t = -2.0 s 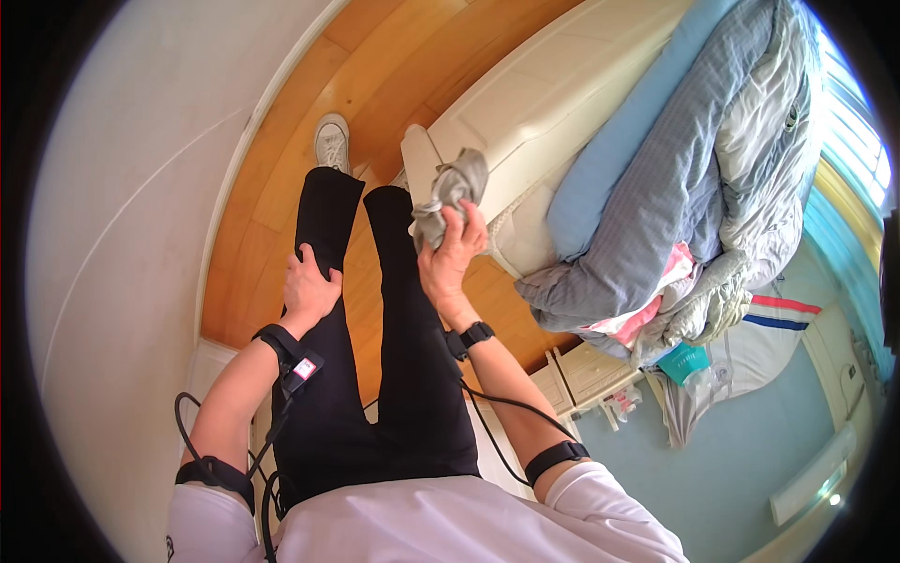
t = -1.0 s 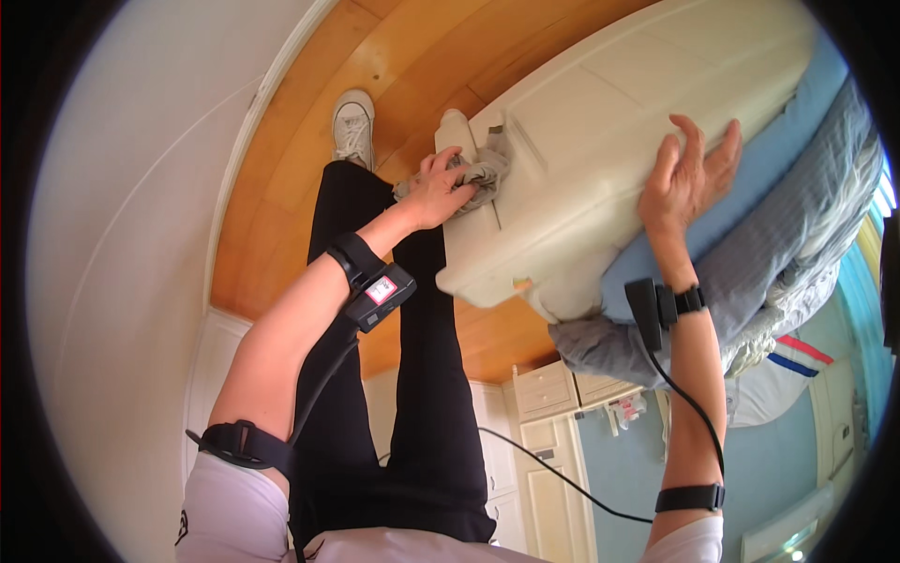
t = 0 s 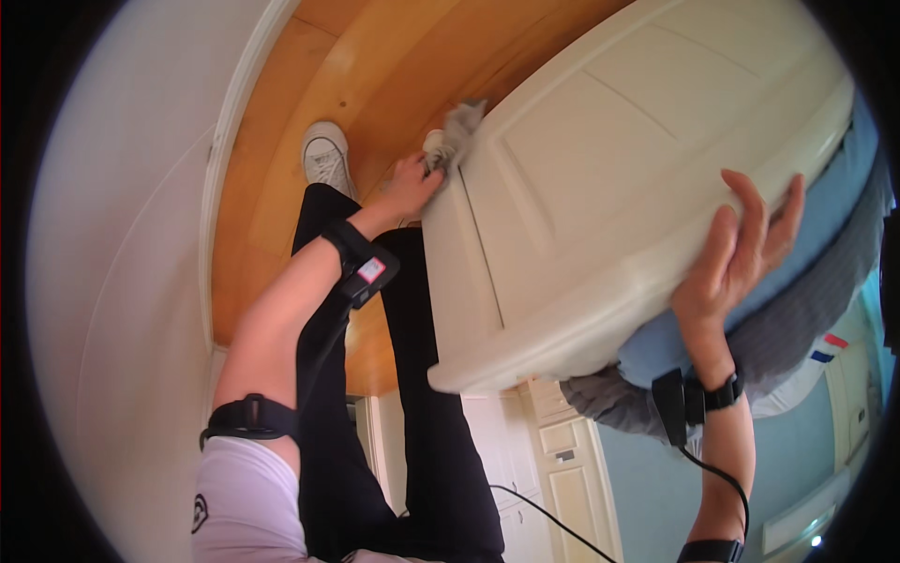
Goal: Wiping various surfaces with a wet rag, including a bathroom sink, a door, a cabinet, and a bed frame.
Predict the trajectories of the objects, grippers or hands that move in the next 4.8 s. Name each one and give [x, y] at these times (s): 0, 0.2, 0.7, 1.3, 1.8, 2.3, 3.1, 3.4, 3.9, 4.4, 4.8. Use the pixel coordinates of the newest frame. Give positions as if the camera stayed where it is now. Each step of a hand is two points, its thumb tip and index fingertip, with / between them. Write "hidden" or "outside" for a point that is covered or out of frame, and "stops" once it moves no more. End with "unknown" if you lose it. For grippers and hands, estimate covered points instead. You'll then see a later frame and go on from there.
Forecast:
gray rag: [450, 141] [434, 129] [449, 240] [571, 125] [607, 122] [567, 84] [661, 106] [594, 144] [608, 156] [521, 185] [506, 89]
left hand: [441, 173]/[435, 164] [432, 148]/[427, 144] [449, 282]/[456, 251] [560, 157]/[551, 134] [604, 162]/[610, 129] [579, 121]/[579, 93] [648, 146]/[692, 129] [594, 193]/[638, 158] [561, 194]/[617, 181] [542, 222]/[539, 177] [539, 110]/[517, 95]
right hand: [730, 211]/[732, 176] [747, 222]/[737, 182] [726, 205]/[728, 175] [705, 196]/[713, 170] [695, 219]/[712, 181] unknown

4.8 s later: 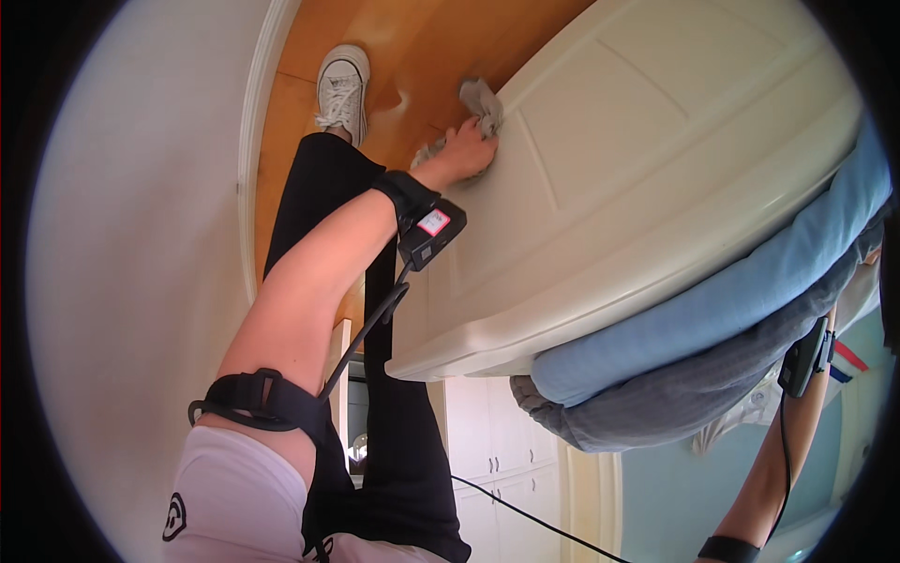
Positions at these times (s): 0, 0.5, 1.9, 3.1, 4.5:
gray rag: [472, 127] [512, 153] [618, 97] [679, 9] hidden
left hand: [500, 148]/[487, 128] [539, 192]/[533, 153] [635, 154]/[629, 116] [694, 41]/[683, 31] unknown
right hand: [826, 252]/[862, 218] [827, 268]/[862, 234] [837, 251]/[870, 224] [858, 210]/[875, 197] unknown

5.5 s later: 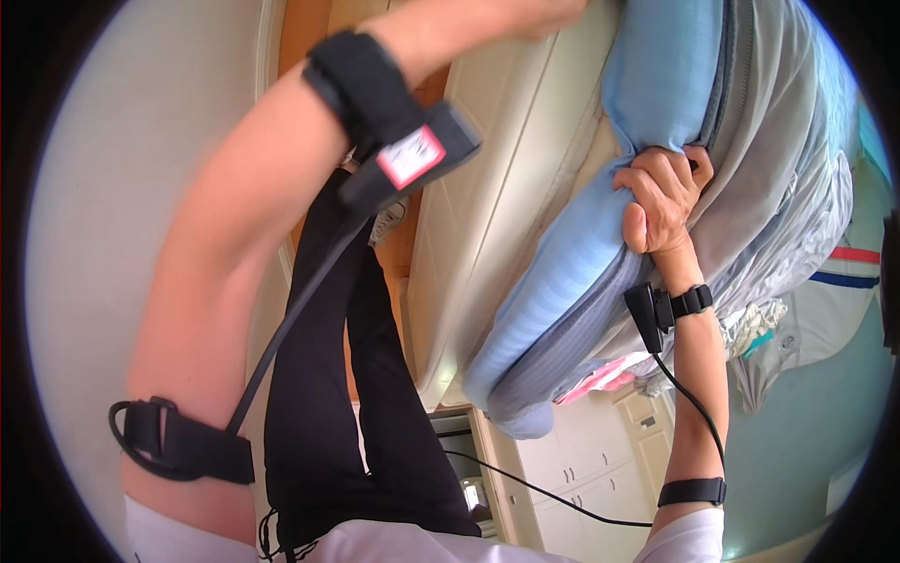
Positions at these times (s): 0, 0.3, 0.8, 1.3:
gray rag: [451, 224] [444, 243] [513, 27] outside
light blue and gray layered bedding: [647, 176] [639, 171] [712, 236] [673, 186]
left hand: outside [458, 306]/[489, 290] [543, 78]/[584, 46] [553, 18]/outside
right hand: [630, 203]/[629, 184] [614, 194]/[614, 178] [692, 272]/[689, 249] [656, 239]/[647, 217]

